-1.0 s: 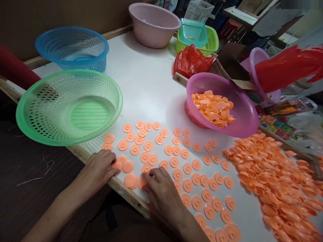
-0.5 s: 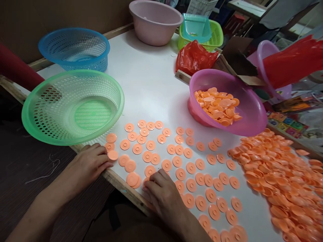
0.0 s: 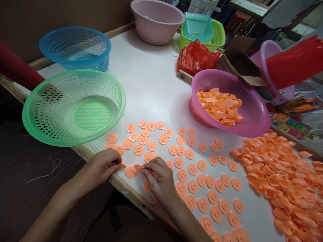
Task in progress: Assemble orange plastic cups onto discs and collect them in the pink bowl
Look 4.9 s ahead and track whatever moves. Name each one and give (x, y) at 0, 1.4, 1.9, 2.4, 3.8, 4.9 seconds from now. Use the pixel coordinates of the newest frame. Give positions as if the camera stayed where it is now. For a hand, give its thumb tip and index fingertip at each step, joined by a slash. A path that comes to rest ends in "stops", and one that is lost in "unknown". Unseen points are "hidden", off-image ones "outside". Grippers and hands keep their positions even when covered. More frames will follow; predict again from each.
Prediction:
orange plastic disc: (138, 167) (131, 158) hidden hidden hidden hidden
orange plastic disc: (131, 172) (135, 180) hidden hidden hidden hidden
small orange plastic disc: (220, 143) (220, 143) (220, 143) (223, 143) (233, 153) hidden
left hand: (120, 162)/(118, 166) (118, 157)/(121, 158) unknown
right hand: (144, 168)/(141, 169) (141, 189)/(135, 189) (289, 217)/(278, 210) (248, 157)/(240, 153) (252, 155)/(243, 151) (228, 149)/(226, 150)

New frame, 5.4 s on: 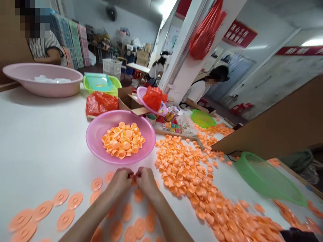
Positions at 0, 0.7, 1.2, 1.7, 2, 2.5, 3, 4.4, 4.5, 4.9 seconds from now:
small orange plastic disc: (133, 177) (138, 165) hidden hidden hidden hidden hidden hidden hidden hidden
small orange plastic cup: (135, 177) (138, 165) hidden hidden hidden hidden hidden hidden hidden hidden
small orange plastic disc: hidden (149, 187) (147, 185) (143, 180) (141, 177) (146, 181) hidden hidden hidden hidden
small orange plastic cup: hidden hidden (161, 165) (146, 180) (143, 179) (146, 181) hidden hidden hidden hidden
small orange plastic cup: hidden hidden hidden hidden hidden hidden (161, 182) (158, 181) (155, 185) (159, 186)
left hand: (130, 177)/(132, 180) (132, 163)/(134, 163) (143, 188)/(146, 184) (141, 181)/(142, 182) (140, 178)/(143, 177) (143, 177)/(145, 181) (144, 165)/(146, 163) (153, 183)/(155, 186) (152, 180)/(154, 183) (155, 181)/(159, 184)
right hand: (138, 177)/(134, 177) (165, 171)/(160, 170) (163, 166)/(162, 166) (148, 177)/(147, 178) (148, 177)/(145, 178) (153, 176)/(149, 176) (166, 181)/(165, 184) (156, 183)/(157, 184) (156, 183)/(157, 184) (162, 186)/(159, 185)

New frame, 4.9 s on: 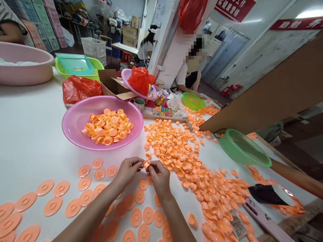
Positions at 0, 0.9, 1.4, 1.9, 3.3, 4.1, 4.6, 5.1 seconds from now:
small orange plastic disc: (146, 163) (141, 171) hidden hidden hidden hidden hidden hidden
small orange plastic cup: (147, 166) (141, 172) hidden hidden hidden hidden hidden hidden
small orange plastic cup: hidden hidden (143, 164) (132, 175) hidden hidden hidden hidden
small orange plastic disc: hidden hidden hidden hidden (149, 174) (141, 171) (142, 170) hidden
small orange plastic cup: hidden hidden hidden hidden (161, 166) (143, 170) (143, 170) hidden
left hand: (143, 162)/(147, 164) (140, 168)/(141, 165) (120, 166)/(124, 164) (127, 174)/(129, 179) (146, 177)/(148, 173) (140, 173)/(141, 174) (140, 169)/(141, 172) (124, 132)/(124, 129)
right hand: (150, 165)/(148, 165) (145, 173)/(144, 167) (144, 162)/(144, 163) (135, 173)/(135, 174) (163, 160)/(160, 162) (147, 169)/(144, 172) (146, 168)/(143, 171) unknown

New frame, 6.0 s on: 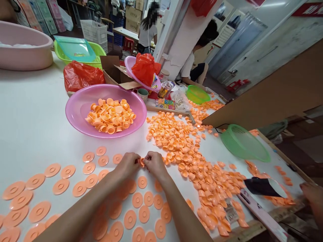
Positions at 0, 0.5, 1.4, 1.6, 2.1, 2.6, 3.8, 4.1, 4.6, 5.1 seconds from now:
small orange plastic disc: hidden (143, 180) (143, 177) (144, 175) (145, 174) hidden hidden hidden hidden hidden
small orange plastic disc: hidden hidden hidden hidden hidden (159, 186) (159, 183) (154, 161) hidden hidden
small orange plastic cup: hidden hidden hidden hidden hidden (170, 162) (161, 183) (155, 163) hidden hidden
small orange plastic disc: hidden hidden hidden hidden hidden hidden hidden hidden (133, 183) (141, 176)
small orange plastic cup: hidden hidden hidden hidden hidden hidden hidden (164, 154) (152, 173) (143, 176)
left hand: (139, 162)/(141, 164) (141, 161)/(142, 164) (143, 177)/(142, 180) (144, 177)/(144, 179) (143, 176)/(143, 179) (125, 121)/(121, 116) (157, 185)/(159, 183) (150, 161)/(151, 160) (130, 183)/(135, 184) (141, 176)/(139, 179)
right hand: (146, 160)/(144, 162) (146, 158)/(144, 160) (149, 175)/(149, 178) (150, 175)/(149, 179) (151, 175)/(147, 180) (173, 161)/(171, 162) (161, 185)/(162, 188) (166, 164)/(162, 161) (153, 172)/(153, 173) (145, 175)/(145, 176)

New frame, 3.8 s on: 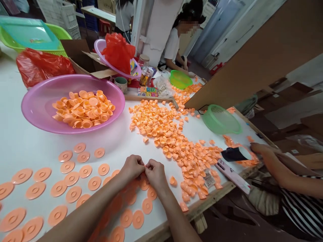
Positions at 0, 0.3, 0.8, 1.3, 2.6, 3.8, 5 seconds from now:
small orange plastic disc: (144, 168) (134, 149) hidden hidden hidden hidden hidden
small orange plastic cup: (146, 168) (135, 150) hidden hidden hidden hidden hidden
small orange plastic disc: hidden hidden (118, 173) (125, 165) hidden hidden hidden
small orange plastic cup: hidden (147, 141) (136, 160) (128, 165) hidden hidden hidden
small orange plastic cup: hidden hidden hidden hidden hidden (125, 151) (109, 152)
left hand: (143, 170)/(144, 168) (129, 149)/(131, 148) (114, 173)/(120, 173) (126, 165)/(124, 169) (76, 109)/(74, 107) (104, 159)/(107, 158) (106, 153)/(109, 154)
right hand: (147, 169)/(147, 172) (150, 150)/(146, 148) (137, 159)/(137, 160) (130, 163)/(130, 165) (140, 103)/(144, 99) (128, 148)/(124, 152) (113, 152)/(109, 153)

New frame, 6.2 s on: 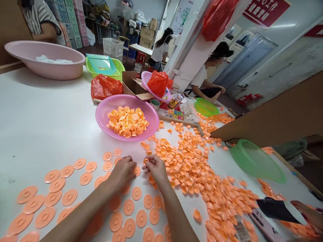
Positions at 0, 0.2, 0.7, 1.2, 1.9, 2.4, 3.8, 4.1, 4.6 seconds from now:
small orange plastic cup: (146, 161) (142, 170) (137, 167) (137, 172) hidden hidden hidden hidden hidden
small orange plastic disc: hidden hidden hidden hidden (126, 164) (135, 164) hidden hidden hidden
small orange plastic cup: hidden hidden hidden hidden hidden hidden (143, 159) (139, 164) (138, 164)
left hand: (133, 172)/(135, 172) (133, 172)/(135, 173) (134, 170)/(136, 173) (131, 167)/(135, 170) (123, 166)/(124, 168) (135, 164)/(135, 166) (131, 163)/(132, 165) (136, 167)/(138, 166) (134, 163)/(134, 167)
right hand: (145, 160)/(146, 158) (142, 166)/(142, 165) (140, 169)/(140, 170) (145, 160)/(143, 162) (137, 160)/(138, 161) (141, 164)/(139, 164) (144, 157)/(143, 158) (141, 163)/(140, 164) (140, 163)/(138, 165)

